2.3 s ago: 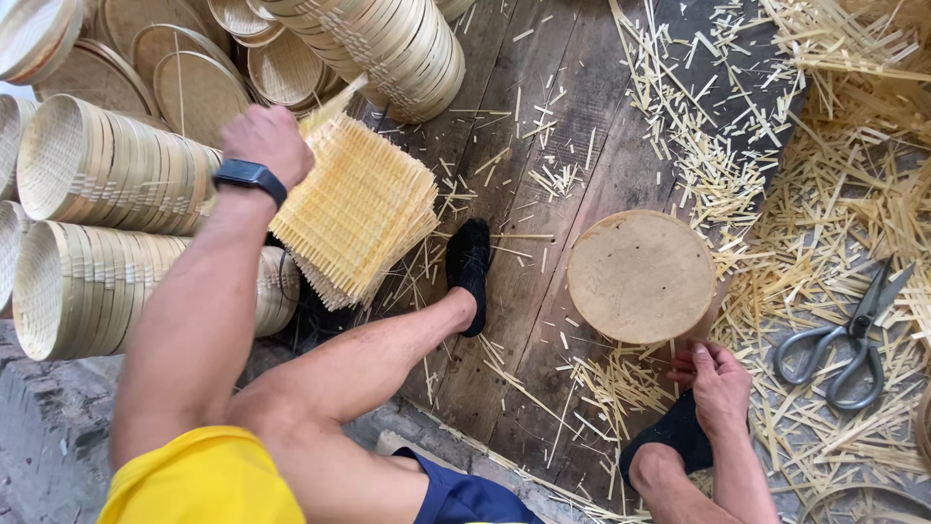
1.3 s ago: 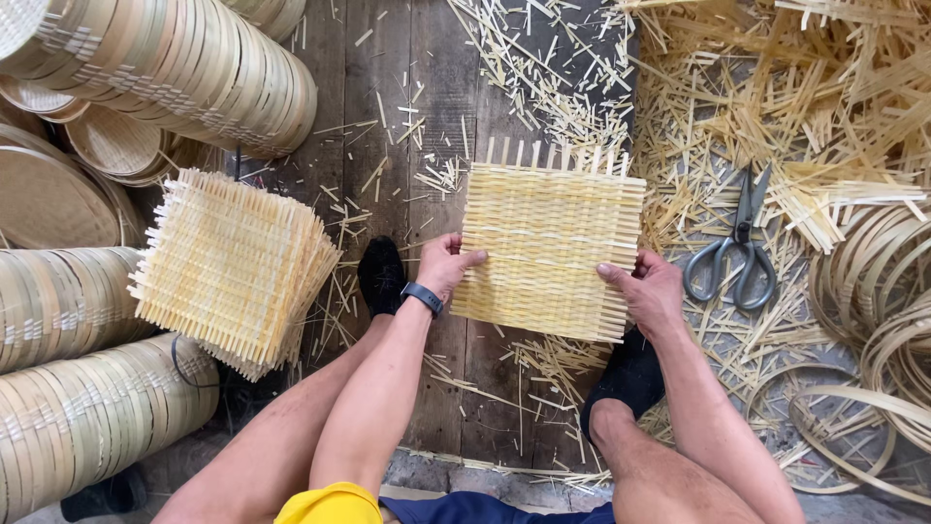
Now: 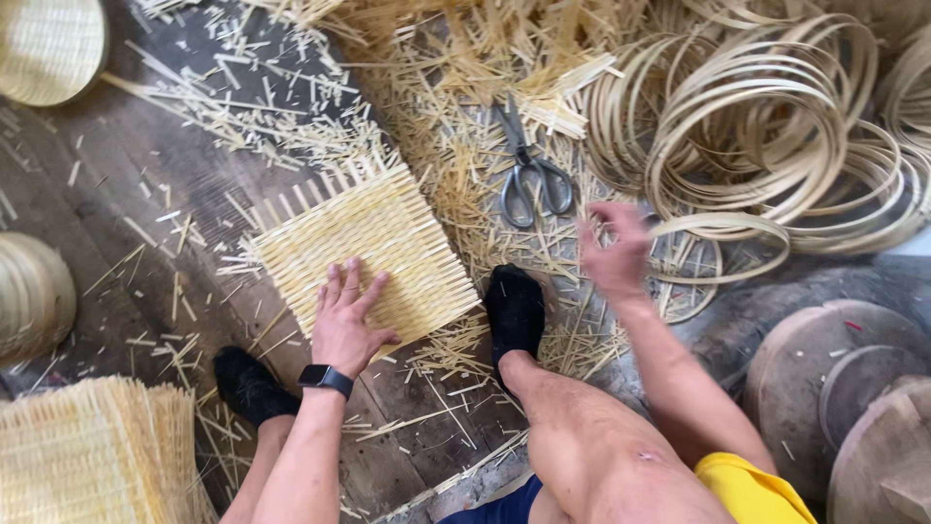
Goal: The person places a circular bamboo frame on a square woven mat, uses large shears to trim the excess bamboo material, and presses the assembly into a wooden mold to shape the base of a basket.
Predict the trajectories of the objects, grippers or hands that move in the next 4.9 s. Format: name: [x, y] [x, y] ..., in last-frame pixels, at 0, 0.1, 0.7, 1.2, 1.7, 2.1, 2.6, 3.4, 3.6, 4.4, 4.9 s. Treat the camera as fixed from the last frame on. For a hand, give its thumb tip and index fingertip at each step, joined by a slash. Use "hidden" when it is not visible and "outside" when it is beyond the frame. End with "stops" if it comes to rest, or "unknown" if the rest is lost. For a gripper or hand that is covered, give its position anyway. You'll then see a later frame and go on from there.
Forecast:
circular bamboo hoop: [713, 247] [721, 247] [880, 146] [848, 58] [659, 79] [410, 261] [388, 388] [412, 348] [362, 309] [348, 305] [364, 272]
left hand: [399, 340]/[385, 274] [398, 340]/[385, 273] [401, 338]/[385, 270] [402, 336]/[383, 269] [413, 249]/[381, 212] [346, 250]/[386, 244] [340, 284]/[390, 291] [292, 286]/[361, 285] [222, 290]/[265, 274] [225, 277]/[251, 297] [312, 292]/[296, 283]
right hand: [579, 219]/[588, 211] [673, 212]/[687, 204] [884, 176]/[889, 175] outside [778, 70]/[796, 25] [463, 208]/[459, 172] [372, 336]/[342, 312] [376, 269]/[384, 231] [447, 185]/[429, 210] [413, 186]/[407, 217] [422, 236]/[424, 220]

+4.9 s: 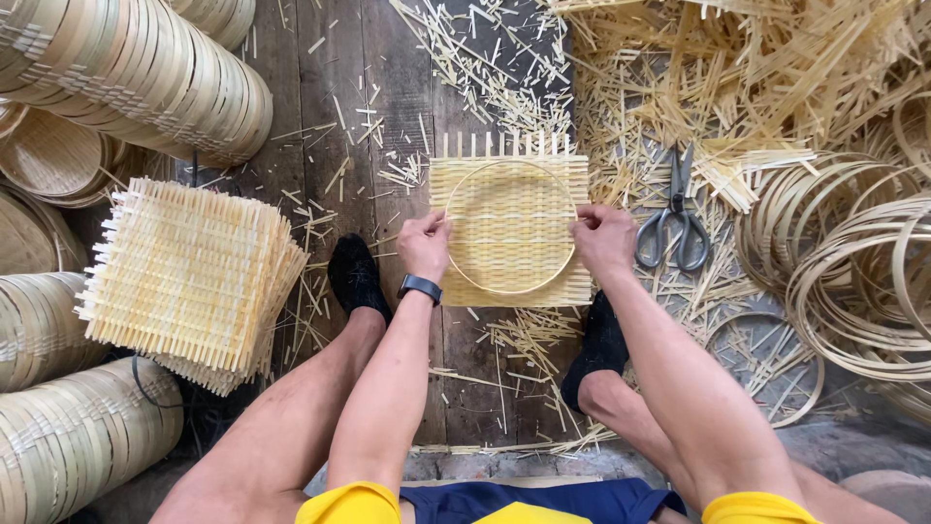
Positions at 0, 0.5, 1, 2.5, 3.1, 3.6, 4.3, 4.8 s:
square woven bamboo mat: [509, 227] [509, 227] [509, 227] [509, 227] [524, 212] [508, 232] stops
left hand: [449, 224]/[441, 209] [443, 231]/[439, 221] [445, 234]/[435, 222] [447, 237]/[438, 228] [505, 169]/[501, 166] [498, 165]/[498, 169] [501, 163]/[487, 183] [489, 163]/[468, 146]
right hand: [573, 223]/[580, 211] [568, 228]/[575, 217] [570, 229]/[579, 218] [539, 235]/[561, 200] [486, 280]/[487, 231] [519, 170]/[516, 167] [540, 163]/[550, 206] [487, 138]/[484, 160]

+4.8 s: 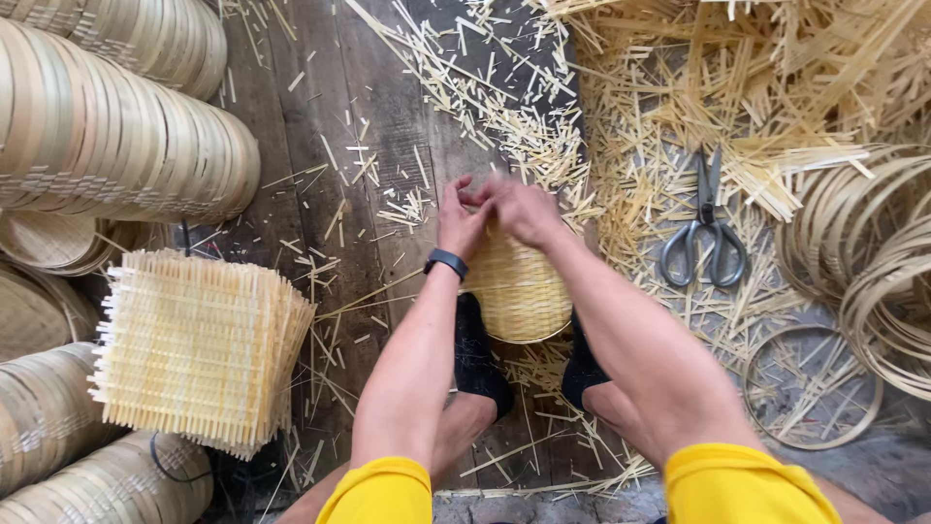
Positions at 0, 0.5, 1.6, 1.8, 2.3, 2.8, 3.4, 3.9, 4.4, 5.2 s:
square woven bamboo mat: [519, 279] [515, 280] [513, 282] [510, 281] [520, 276] [533, 295] [529, 290] [530, 287] [541, 290] [539, 290]
round wooden mold: hidden hidden [513, 284] [510, 283] [518, 274] [533, 295] [529, 289] [531, 286] [542, 288] [541, 287]
circular bamboo hoop: [519, 274] [517, 278] [513, 285] [510, 284] [517, 277] [533, 295] [528, 290] [530, 287] [541, 290] [539, 290]
large metal shears: [704, 220] [704, 220] [690, 230] [685, 227] [675, 286] [653, 282] [632, 311] [610, 269] [617, 257] [612, 255]
left hand: [493, 198]/[469, 178] [449, 252]/[453, 261] [492, 337]/[494, 323] [519, 305]/[466, 280] [543, 280]/[474, 235] [550, 328]/[536, 255] [555, 304]/[513, 245] [557, 292]/[514, 242] [559, 307]/[538, 245] [581, 290]/[511, 240]
right hand: [487, 183]/[487, 197] [443, 233]/[478, 225] [668, 276]/[696, 258] [663, 278]/[705, 253] [651, 307]/[671, 314] [633, 303]/[643, 304] [618, 327]/[644, 334] [631, 287]/[646, 276] [634, 273]/[661, 262] [644, 265]/[655, 258]

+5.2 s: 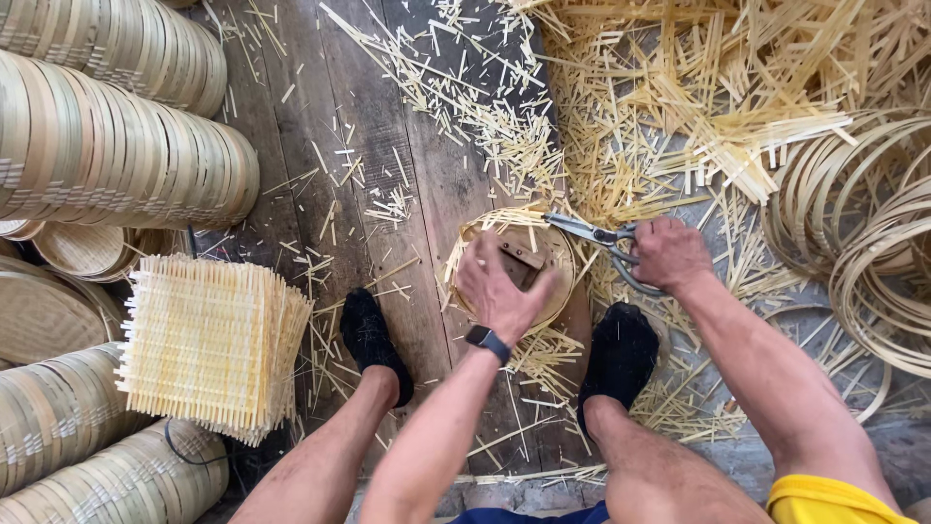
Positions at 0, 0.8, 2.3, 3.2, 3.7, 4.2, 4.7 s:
square woven bamboo mat: [515, 272] [516, 278] [520, 279] [515, 272] [515, 273] [518, 275] [537, 284]
round wooden mold: [516, 269] [518, 276] [523, 279] [517, 272] [516, 273] [519, 275] [533, 291]
circular bamboo hoop: [515, 272] [516, 278] [520, 279] [515, 272] [515, 273] [518, 275] [537, 284]
large metal shears: [605, 237] [591, 238] [600, 238] [596, 235] [593, 232] [656, 209] [674, 205]
left hand: [558, 270]/[485, 225] [555, 293]/[520, 238] [530, 317]/[535, 246] [549, 279]/[504, 229] [545, 301]/[531, 236] [540, 291]/[542, 244] [540, 229]/[529, 224]
right hand: [638, 246]/[650, 238] [625, 244]/[642, 238] [631, 246]/[651, 234] [630, 244]/[645, 232] [614, 253]/[643, 230] [649, 228]/[685, 227] [581, 266]/[591, 263]

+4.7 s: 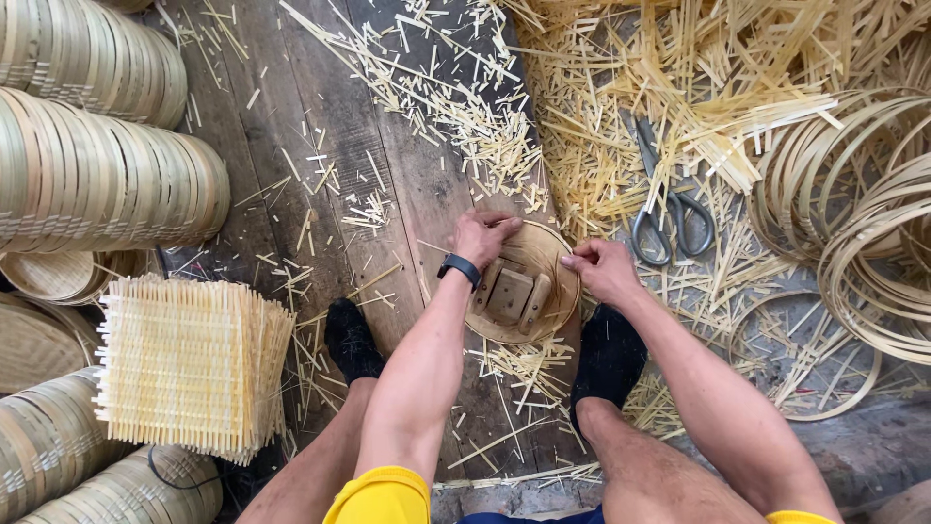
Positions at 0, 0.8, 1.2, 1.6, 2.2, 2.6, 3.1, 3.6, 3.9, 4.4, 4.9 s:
square woven bamboo mat: [518, 282] [508, 286] [513, 272] [509, 267] [503, 235] [512, 241] [467, 294] outside stops
square woven bamboo mat: [182, 361] [182, 361] [182, 361] [182, 361] [182, 361] [182, 361] [182, 361] [182, 361] [182, 361] [166, 356] [100, 336]
round wooden mold: [515, 288] [509, 288] [511, 264] [511, 263] [521, 254] [525, 260] [570, 260] [553, 273] [505, 262] [482, 259] [484, 253]
circular bamboo hoop: [518, 282] [508, 286] [513, 272] [509, 267] [507, 238] [513, 244] [467, 294] outside stops
left hand: [518, 225]/[507, 219] [458, 272]/[454, 270] [455, 289]/[468, 287] [486, 307]/[493, 307] [483, 276]/[471, 247] [473, 268]/[476, 244] [423, 320]/[430, 324] [459, 248]/[471, 265] [454, 276]/[444, 265] [249, 355]/[167, 340] [120, 344]/[117, 351]
right hand: [562, 260]/[572, 256] [564, 277]/[572, 271] [563, 288]/[559, 291] [556, 288]/[559, 296] [535, 267]/[530, 248] [530, 275]/[525, 253] [590, 276]/[574, 243] [582, 291]/[565, 256] [569, 262]/[537, 258] [523, 287]/[518, 282] [542, 281]/[541, 280]

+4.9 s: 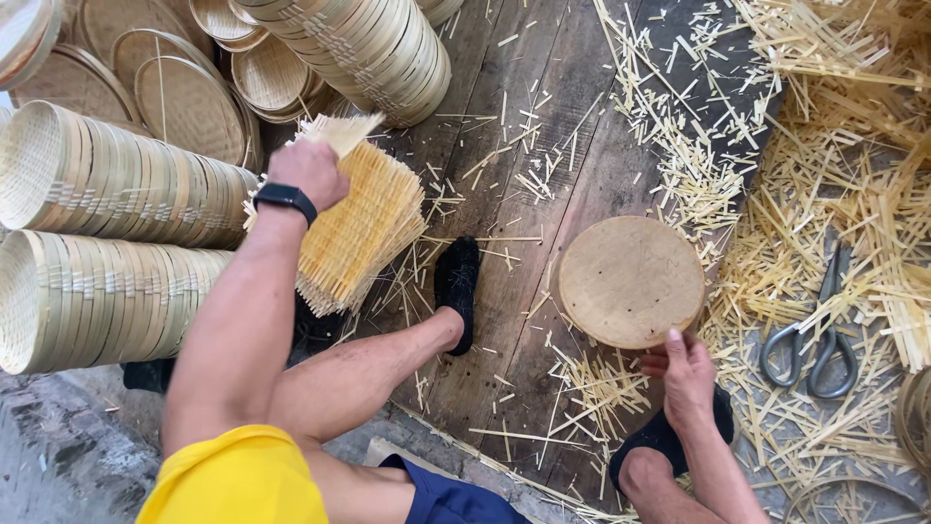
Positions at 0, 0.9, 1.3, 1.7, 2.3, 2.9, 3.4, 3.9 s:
square woven bamboo mat: [313, 153] [629, 289] [629, 290] [622, 286] [632, 278] [644, 300] stops
circular bamboo hoop: hidden hidden hidden hidden outside [859, 409] [689, 464] [681, 443]
left hand: [336, 166]/[327, 170] [570, 276]/[564, 265] [596, 299]/[577, 286] [607, 351]/[603, 344] [621, 358]/[619, 362] [757, 296]/[784, 297] [667, 254]/[634, 330] [628, 248]/[629, 324]
right hand: [674, 334]/[665, 333] [695, 329]/[703, 322] [694, 326]/[704, 322] [693, 326]/[703, 324] outside [783, 433]/[827, 399] [666, 345]/[672, 338] [646, 327]/[641, 311]

